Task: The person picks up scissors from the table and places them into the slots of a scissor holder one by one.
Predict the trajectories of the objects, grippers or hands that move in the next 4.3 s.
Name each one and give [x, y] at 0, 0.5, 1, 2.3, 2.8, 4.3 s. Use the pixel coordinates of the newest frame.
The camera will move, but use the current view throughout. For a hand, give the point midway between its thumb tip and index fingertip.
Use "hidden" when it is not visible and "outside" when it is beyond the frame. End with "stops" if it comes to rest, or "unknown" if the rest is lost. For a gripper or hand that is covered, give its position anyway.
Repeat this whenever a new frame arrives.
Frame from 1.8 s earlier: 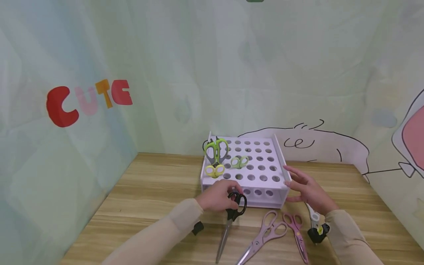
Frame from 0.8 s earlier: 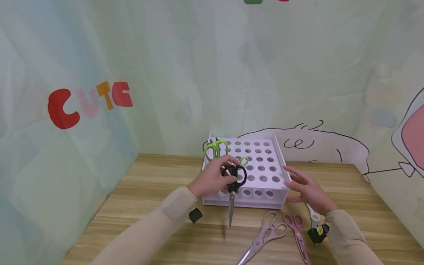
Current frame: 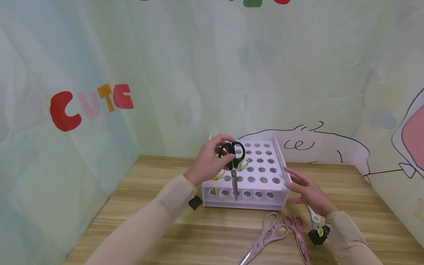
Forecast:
black-handled scissors: [233, 165] [233, 155] [235, 154] [240, 166] stops
left hand: [227, 149] [227, 140] [228, 139] [235, 159] [236, 165] [232, 161]

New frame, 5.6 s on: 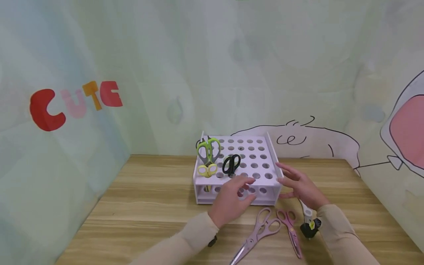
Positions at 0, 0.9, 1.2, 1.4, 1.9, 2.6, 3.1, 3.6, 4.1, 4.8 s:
large pale mauve scissors: [254, 237] [253, 239] [254, 239] [253, 239] [252, 237] [253, 229] [252, 213] [253, 187] [252, 166] [253, 146]
left hand: [247, 187] [257, 225] [256, 224] [257, 221] [256, 218] [256, 205] [252, 188] [248, 160] [241, 138] [237, 120]

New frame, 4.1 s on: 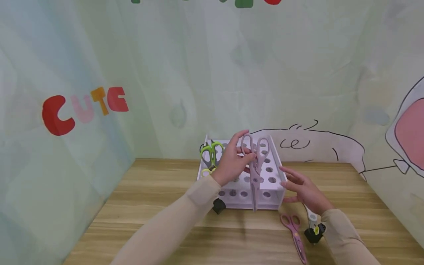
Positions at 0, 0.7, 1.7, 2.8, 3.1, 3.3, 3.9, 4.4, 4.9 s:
large pale mauve scissors: [255, 169] [255, 150] [258, 148] [262, 158] stops
left hand: [244, 142] [240, 124] [246, 125] [257, 140] [256, 143] [255, 144] [253, 146] [250, 142] [236, 142]

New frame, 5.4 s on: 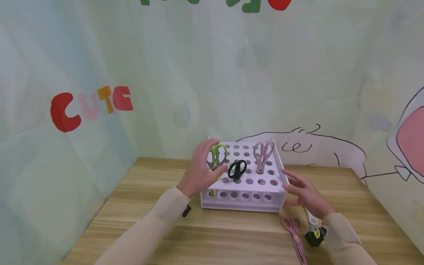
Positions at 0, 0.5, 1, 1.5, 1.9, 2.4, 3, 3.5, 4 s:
left hand: [215, 153] [198, 170] [203, 175] stops
right hand: [273, 176] [273, 177] [273, 177] [273, 176] [277, 178] [283, 201] [281, 217] [281, 223] [285, 225]

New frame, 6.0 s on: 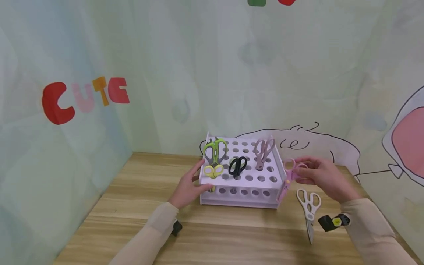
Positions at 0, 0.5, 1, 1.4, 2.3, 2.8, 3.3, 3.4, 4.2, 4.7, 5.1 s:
small pink scissors: [290, 177] [279, 165] [276, 164] [269, 169] [262, 175] stops
white-handled scissors: [309, 215] [309, 215] [309, 215] [309, 215] [309, 215] [309, 215] [309, 215] [309, 215] [309, 215] [309, 215] [318, 210]
right hand: [284, 165] [275, 157] [271, 157] [263, 162] [253, 173] [253, 173] [260, 161] [265, 157] [300, 162] [299, 180] [296, 196]

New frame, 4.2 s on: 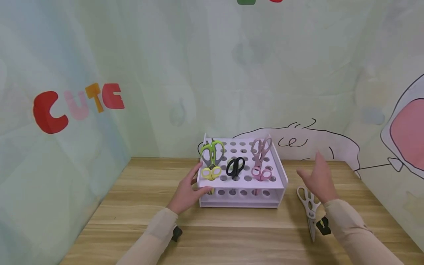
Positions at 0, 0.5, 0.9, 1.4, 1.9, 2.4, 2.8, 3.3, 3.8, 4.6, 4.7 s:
white-handled scissors: [311, 213] [311, 213] [311, 212] [312, 213] [307, 211] [308, 211] [307, 199] [306, 178] [305, 161] [292, 136] [291, 136]
right hand: [299, 161] [299, 178] [297, 194] [298, 198] [301, 192] [301, 192] [302, 180] [302, 159] [303, 142] [301, 126] [298, 126]

